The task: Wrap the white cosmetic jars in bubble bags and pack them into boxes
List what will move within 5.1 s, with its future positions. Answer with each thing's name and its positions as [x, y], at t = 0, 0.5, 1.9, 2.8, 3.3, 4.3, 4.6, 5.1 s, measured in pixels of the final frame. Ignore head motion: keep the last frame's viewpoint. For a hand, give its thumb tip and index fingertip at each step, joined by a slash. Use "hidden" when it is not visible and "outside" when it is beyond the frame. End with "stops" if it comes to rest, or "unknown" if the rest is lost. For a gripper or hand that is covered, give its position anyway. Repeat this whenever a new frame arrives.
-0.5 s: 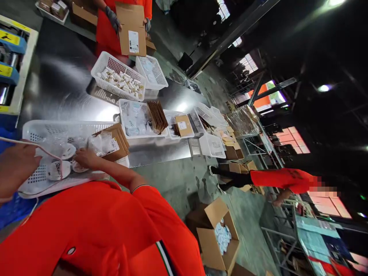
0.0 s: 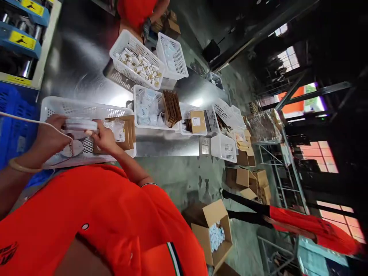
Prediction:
white cosmetic jar: [82, 126] [107, 132] hidden hidden hidden hidden hidden hidden
white cosmetic jar: [78, 131] [78, 131] [78, 131] [71, 118] [96, 129] hidden hidden hidden
clear bubble bag: [81, 126] [106, 134] [95, 131] stops
clear bubble bag: hidden hidden [46, 107] [69, 117] [94, 129] hidden hidden [87, 130]
clear bubble bag: hidden hidden hidden hidden hidden [72, 131] [16, 106] [46, 125]
left hand: [74, 134]/[73, 124] [99, 151]/[101, 142] [31, 108]/[32, 102] [61, 122]/[63, 106] [84, 125]/[84, 111] [79, 117]/[70, 110] [9, 104]/[20, 102] [35, 129]/[35, 117]
right hand: [83, 132]/[86, 124] [109, 121]/[111, 120] [79, 121]/[79, 121] [76, 124]/[79, 116] [104, 126]/[108, 123] [78, 113]/[86, 118] [63, 132]/[64, 132] [70, 148]/[68, 146]

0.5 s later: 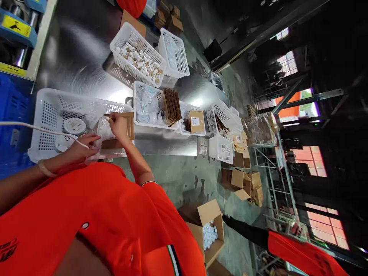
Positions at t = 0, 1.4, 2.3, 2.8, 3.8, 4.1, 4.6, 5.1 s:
white cosmetic jar: [74, 126] [74, 126] [68, 112] [93, 125] hidden hidden hidden hidden
white cosmetic jar: [65, 143] [65, 143] [65, 143] [65, 143] [65, 143] [65, 143] [67, 142] [68, 120]
clear bubble bag: [103, 130] [92, 126] [92, 126] [92, 126] [92, 126] [92, 126] [92, 126] hidden
clear bubble bag: hidden [40, 99] [65, 111] [92, 125] hidden hidden [84, 126] hidden
clear bubble bag: hidden hidden hidden hidden [68, 126] [7, 96] [40, 118] [67, 120]
left hand: [96, 148]/[99, 139] [24, 99]/[25, 93] [57, 116]/[59, 99] [81, 121]/[81, 105] [76, 112]/[66, 103] outside/[12, 93] [28, 122]/[29, 109] [60, 125]/[63, 107]
right hand: [107, 117]/[110, 116] [75, 115]/[76, 116] [73, 118]/[75, 111] [102, 122]/[106, 119] [75, 107]/[83, 113] [58, 126]/[59, 127] [66, 143]/[63, 142] [75, 126]/[78, 118]

